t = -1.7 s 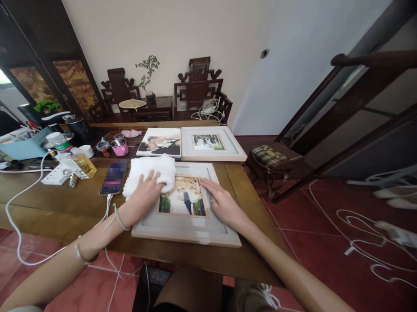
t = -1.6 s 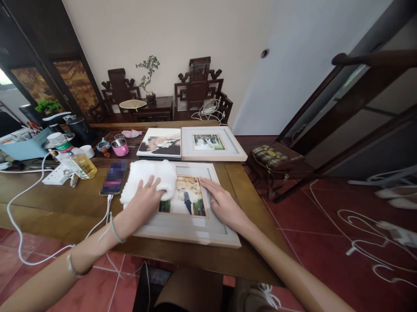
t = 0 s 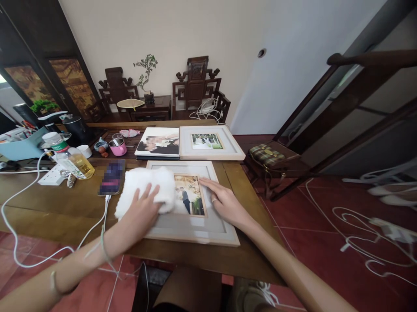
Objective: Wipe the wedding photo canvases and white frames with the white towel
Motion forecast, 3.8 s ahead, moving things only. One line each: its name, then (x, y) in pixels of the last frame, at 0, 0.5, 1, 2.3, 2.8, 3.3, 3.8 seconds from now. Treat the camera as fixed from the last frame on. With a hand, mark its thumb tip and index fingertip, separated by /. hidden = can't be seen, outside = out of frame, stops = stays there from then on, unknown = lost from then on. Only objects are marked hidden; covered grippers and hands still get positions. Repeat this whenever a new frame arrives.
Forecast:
white towel: (146, 191) (147, 194) (159, 175) (176, 220) (140, 215) (148, 169) (154, 222)
left hand: (152, 209)/(160, 206) (152, 217)/(160, 213) (172, 190)/(178, 184) (190, 248)/(191, 238) (148, 234)/(157, 234) (148, 186)/(160, 182) (157, 253)/(173, 247)

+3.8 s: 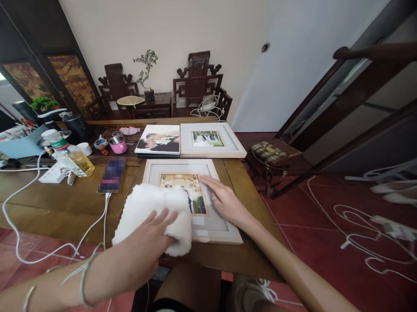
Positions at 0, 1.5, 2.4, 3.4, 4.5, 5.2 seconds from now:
white towel: (154, 219) (176, 192) (187, 187) (150, 197) (152, 223) (181, 162)
left hand: (156, 250)/(173, 244) (187, 221)/(193, 211) (199, 214)/(203, 206) (151, 221)/(168, 216) (155, 254)/(172, 246) (181, 176)/(194, 171)
right hand: (214, 195)/(196, 178) (211, 193)/(196, 179) (216, 180)/(207, 170) (201, 191)/(195, 179) stops

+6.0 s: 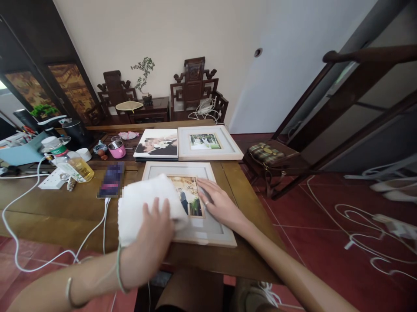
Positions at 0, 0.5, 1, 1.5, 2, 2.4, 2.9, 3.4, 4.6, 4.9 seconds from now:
white towel: (150, 210) (160, 217) (152, 166) (166, 204) (163, 192) (156, 202) (150, 178) (149, 196) (158, 169) (157, 202)
left hand: (167, 224)/(171, 217) (171, 240)/(177, 236) (154, 183)/(167, 178) (172, 227)/(182, 218) (167, 213)/(182, 210) (154, 225)/(171, 223) (151, 197)/(161, 197) (151, 216)/(162, 217) (165, 187)/(172, 186) (164, 223)/(174, 221)

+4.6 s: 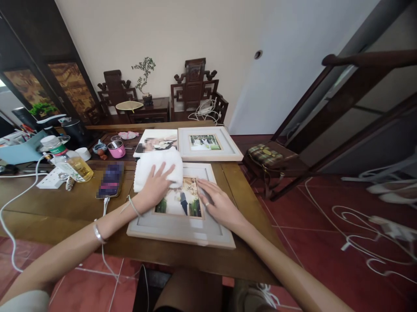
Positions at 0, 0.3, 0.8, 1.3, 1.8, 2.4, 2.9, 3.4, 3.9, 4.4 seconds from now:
white towel: (158, 169) (156, 202) (161, 174) (184, 203) (147, 207) (144, 200) (137, 205) (139, 210) stops
white frame with golden-toned wedding photo: (179, 198) (179, 198) (179, 198) (179, 198) (179, 198) (186, 197) (204, 161) (220, 130) (212, 134) (209, 133)
left hand: (165, 187)/(172, 186) (164, 224)/(174, 221) (176, 189)/(181, 183) (195, 234)/(198, 228) (160, 227)/(162, 229) (149, 218)/(156, 221) (164, 211)/(161, 206) (199, 153)/(202, 150) (195, 156)/(198, 150) (194, 156)/(197, 150)
right hand: (200, 193)/(194, 182) (200, 193)/(193, 182) (200, 193)/(193, 183) (208, 187)/(202, 175) (206, 194)/(209, 175) (223, 223)/(219, 205) unknown

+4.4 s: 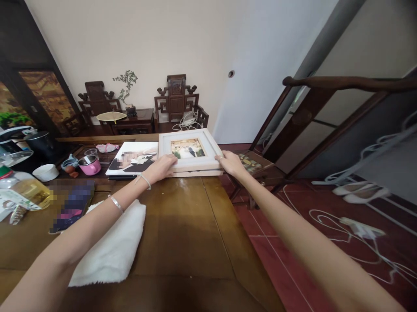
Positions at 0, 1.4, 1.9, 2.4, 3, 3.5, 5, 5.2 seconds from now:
white towel: (111, 244) (111, 244) (111, 244) (111, 244) (111, 244) (110, 237) (127, 208) (128, 214)
white close-up wedding portrait canvas: (134, 159) hidden hidden (96, 153) (172, 275) (207, 240) (153, 234) (153, 234)
right hand: (217, 157)/(214, 159) (218, 157)/(219, 154) (224, 160)/(227, 156) (221, 146)/(221, 142) (218, 219)/(211, 207) (236, 223)/(233, 213) (182, 217)/(179, 209) (182, 216)/(179, 209)

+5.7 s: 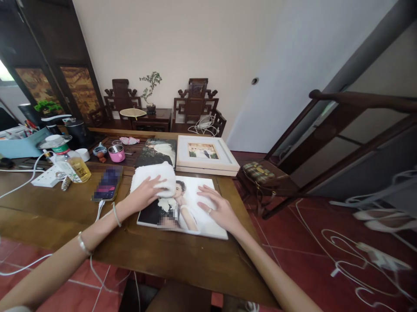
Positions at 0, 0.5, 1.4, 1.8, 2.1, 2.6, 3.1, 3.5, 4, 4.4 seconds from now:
white towel: (153, 181) (157, 191) (163, 206) (162, 187) (157, 222) (156, 178) (160, 213) (169, 186) (172, 206) (182, 190)
left hand: (158, 195)/(170, 193) (159, 207)/(173, 204) (164, 225)/(177, 225) (166, 204)/(176, 201) (159, 243)/(171, 245) (161, 192)/(170, 189) (162, 235)/(176, 234) (177, 204)/(188, 201) (180, 225)/(190, 224) (189, 210)/(198, 205)
right hand: (199, 203)/(196, 196) (198, 202)/(196, 195) (197, 200)/(195, 192) (197, 199)/(195, 192) (196, 198)/(194, 190) (195, 197)/(193, 188) (199, 195)/(194, 185) (201, 194)/(195, 184) (200, 194)/(194, 184) (207, 187)/(200, 181)

